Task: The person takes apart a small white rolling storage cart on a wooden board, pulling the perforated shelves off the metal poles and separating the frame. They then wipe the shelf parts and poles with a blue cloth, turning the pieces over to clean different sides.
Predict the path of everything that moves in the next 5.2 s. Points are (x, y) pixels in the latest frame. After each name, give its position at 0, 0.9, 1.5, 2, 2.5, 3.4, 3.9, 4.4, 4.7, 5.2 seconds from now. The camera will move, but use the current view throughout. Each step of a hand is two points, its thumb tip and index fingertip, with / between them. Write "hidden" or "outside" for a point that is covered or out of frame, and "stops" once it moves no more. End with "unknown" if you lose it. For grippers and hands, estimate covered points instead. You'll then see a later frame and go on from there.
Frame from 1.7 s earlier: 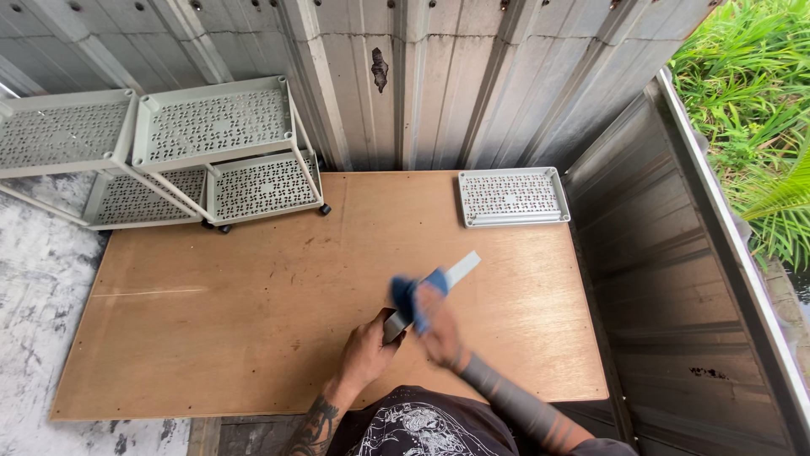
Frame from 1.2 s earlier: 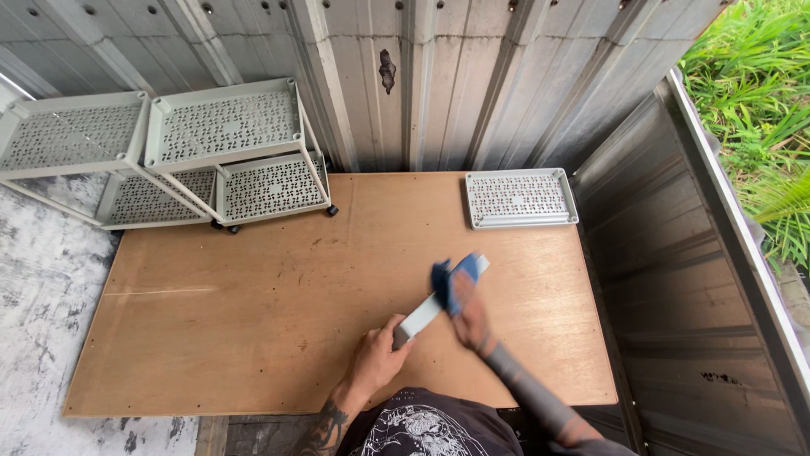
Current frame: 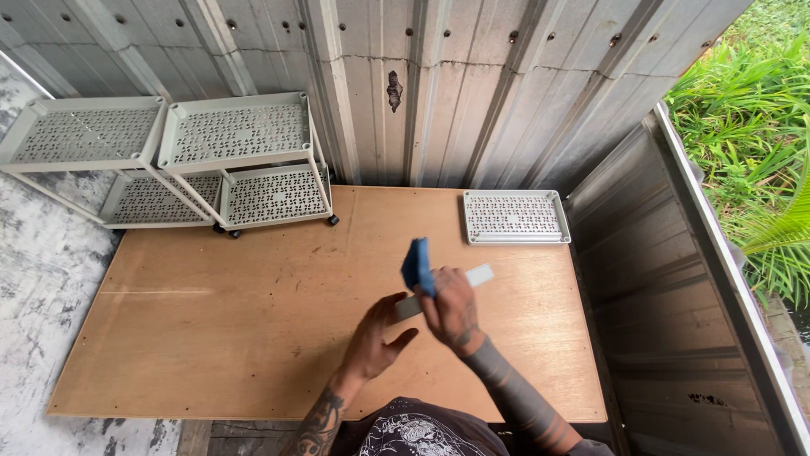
white perforated shelf tray: (440, 293) (420, 302) (429, 289) (419, 294) (420, 304) (427, 301) (422, 305) (428, 306) (433, 305) (419, 307)
blue cloth: (418, 267) (417, 286) (450, 255) (441, 253) (439, 259) (422, 291) (447, 273) (465, 266) (407, 305) (471, 257)
left hand: (413, 330)/(398, 296) (406, 322)/(399, 314) (406, 321)/(397, 318) (405, 321)/(397, 315) (396, 331)/(388, 308) (389, 334)/(383, 325) (395, 335)/(389, 328) (394, 341)/(384, 327) (392, 341)/(388, 330) (387, 336)/(374, 309)
right hand: (421, 288)/(423, 285) (440, 295)/(429, 275) (457, 276)/(449, 255) (453, 266)/(441, 252) (447, 274)/(441, 277) (422, 324)/(414, 294) (438, 299)/(435, 272) (456, 282)/(454, 261) (422, 325)/(412, 304) (482, 251)/(472, 253)

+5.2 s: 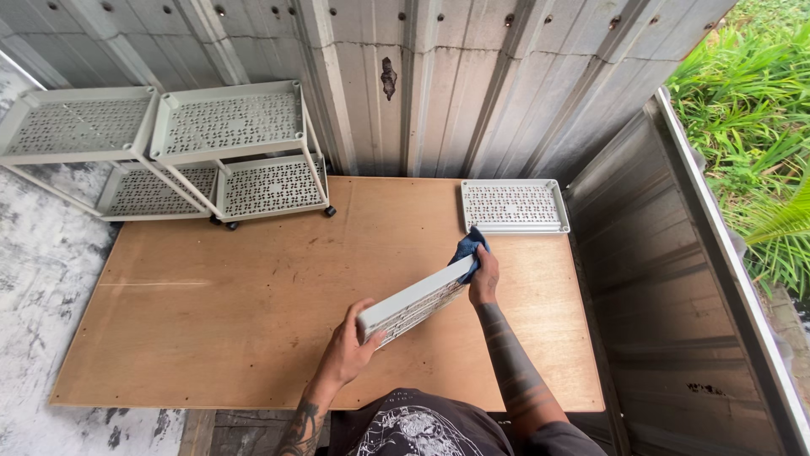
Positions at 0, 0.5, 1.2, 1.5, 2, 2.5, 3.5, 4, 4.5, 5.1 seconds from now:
white perforated shelf tray: (416, 301) (432, 295) (424, 303) (426, 304) (419, 299) (423, 296) (418, 299) (417, 299) (422, 300) (432, 295)
blue cloth: (470, 251) (406, 280) (412, 293) (419, 291) (439, 253) (387, 277) (461, 251) (441, 264) (485, 248) (457, 256)
left hand: (383, 332)/(371, 305) (406, 324)/(406, 298) (403, 330)/(398, 316) (405, 335)/(400, 324) (398, 333)/(394, 322) (391, 324)/(382, 310) (387, 331)/(382, 319) (388, 335)/(381, 323) (390, 336)/(383, 314) (410, 324)/(409, 310)
right hand: (481, 244)/(471, 246) (399, 302)/(400, 288) (423, 317)/(418, 288) (418, 325)/(413, 294) (464, 268)/(448, 254) (399, 297)/(399, 287) (461, 265)/(458, 245) (445, 277)/(437, 258) (493, 247)/(479, 259) (469, 269)/(467, 245)

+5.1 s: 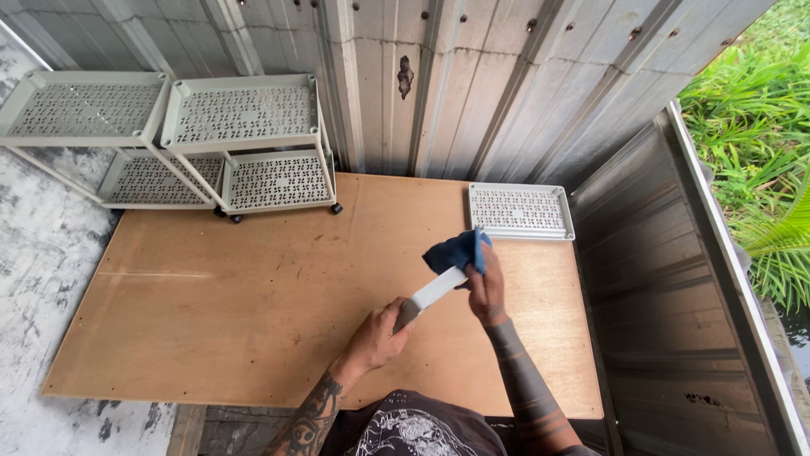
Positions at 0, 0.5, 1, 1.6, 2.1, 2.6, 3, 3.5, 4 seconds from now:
white perforated shelf tray: (433, 290) (433, 291) (431, 290) (432, 293) (425, 300) (411, 303) (397, 315) (364, 304) (369, 306)
blue cloth: (458, 252) (455, 252) (455, 248) (457, 253) (424, 272) (454, 263) (447, 265) (456, 289) (448, 283)
left hand: (410, 319)/(410, 305) (407, 324)/(407, 311) (402, 324)/(402, 310) (408, 325)/(407, 308) (412, 321)/(404, 299) (396, 325)/(389, 308) (373, 329)/(366, 311) (324, 308)/(316, 306) (333, 325)/(305, 309)
right hand: (470, 265)/(469, 241) (466, 267)/(465, 239) (467, 263)/(461, 239) (475, 261)/(461, 243) (431, 290)/(423, 282) (450, 283)/(454, 263) (446, 275)/(445, 261) (477, 283)/(465, 281) (458, 284)/(451, 286)

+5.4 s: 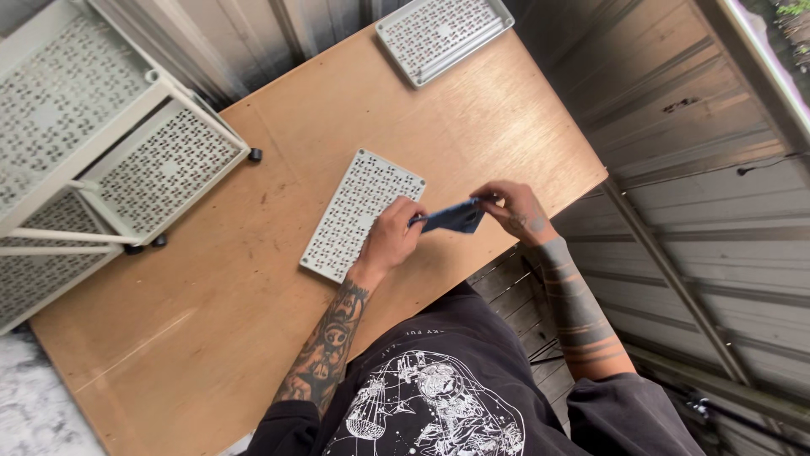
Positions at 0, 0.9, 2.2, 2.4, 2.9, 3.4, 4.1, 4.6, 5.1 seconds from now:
blue cloth: (453, 218) (475, 187) (471, 179) (469, 179) (468, 178) (472, 169) (465, 178) (463, 173) (464, 180)
left hand: (422, 220)/(423, 212) (447, 194)/(445, 189) (443, 198)/(442, 197) (441, 199)/(441, 196) (440, 202)/(441, 193) (464, 188)/(462, 169) (479, 208)/(465, 190) stops
right hand: (479, 203)/(474, 194) (499, 173)/(498, 162) (482, 147)/(478, 144) (476, 142)/(476, 141) (473, 140)/(469, 138) (470, 146)/(473, 137) (476, 148)/(478, 145) (469, 137)/(471, 133) (476, 162)/(481, 145)

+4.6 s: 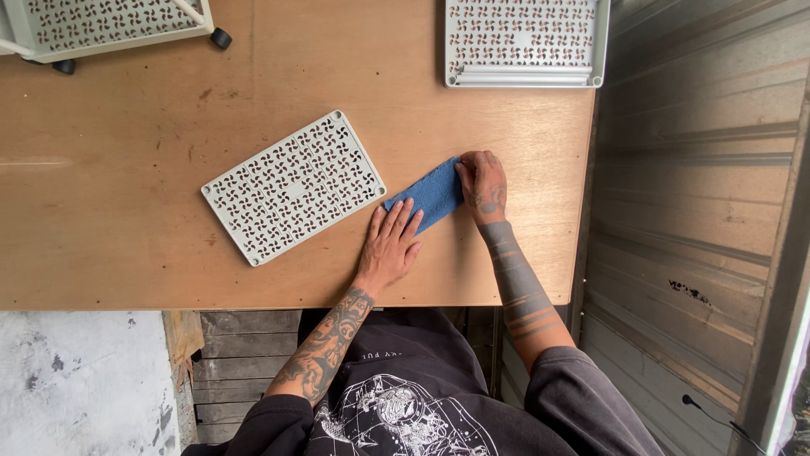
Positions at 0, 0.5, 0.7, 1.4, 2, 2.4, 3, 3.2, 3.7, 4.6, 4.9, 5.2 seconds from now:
blue cloth: (428, 196) (427, 203) (426, 203) (423, 203) (435, 191) (417, 199) (414, 204) (413, 201) (419, 211) (245, 194) (341, 118) (271, 178)
left hand: (420, 244)/(419, 210) (419, 246)/(419, 213) (419, 252)/(418, 216) (417, 257)/(420, 220) (442, 249)/(445, 210) (435, 251)/(432, 216) (402, 255)/(406, 225) (397, 253)/(407, 217) (395, 258)/(406, 227) (251, 230)/(210, 184) stops
right hand: (458, 163)/(463, 160) (452, 191)/(470, 176) (454, 194)/(463, 184) (445, 195)/(448, 185) (462, 189)/(469, 183) (422, 211)/(425, 204) (415, 226)/(409, 212) (411, 231)/(412, 215) (431, 220)/(441, 217) (269, 212)/(237, 193) (338, 152)/(326, 121) (285, 199)/(265, 186)

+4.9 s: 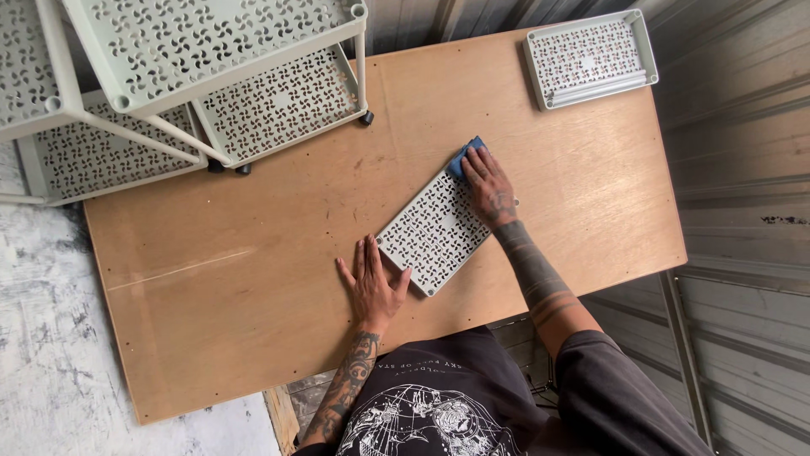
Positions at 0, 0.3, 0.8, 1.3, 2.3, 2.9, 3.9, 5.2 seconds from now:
blue cloth: (466, 160) (412, 223) (396, 252) (400, 252) (468, 200) (451, 233) (496, 191) (394, 242)
left hand: (409, 268)/(369, 237) (408, 268)/(369, 236) (406, 270)/(373, 236) (388, 267)/(375, 238) (396, 262)/(375, 236) stops
right hand: (465, 188)/(454, 164) (427, 238)/(409, 230) (419, 267)/(393, 260) (421, 266)/(396, 254) (478, 221)/(461, 201) (464, 253)/(443, 234) (513, 209)/(497, 191) (415, 259)/(393, 245)

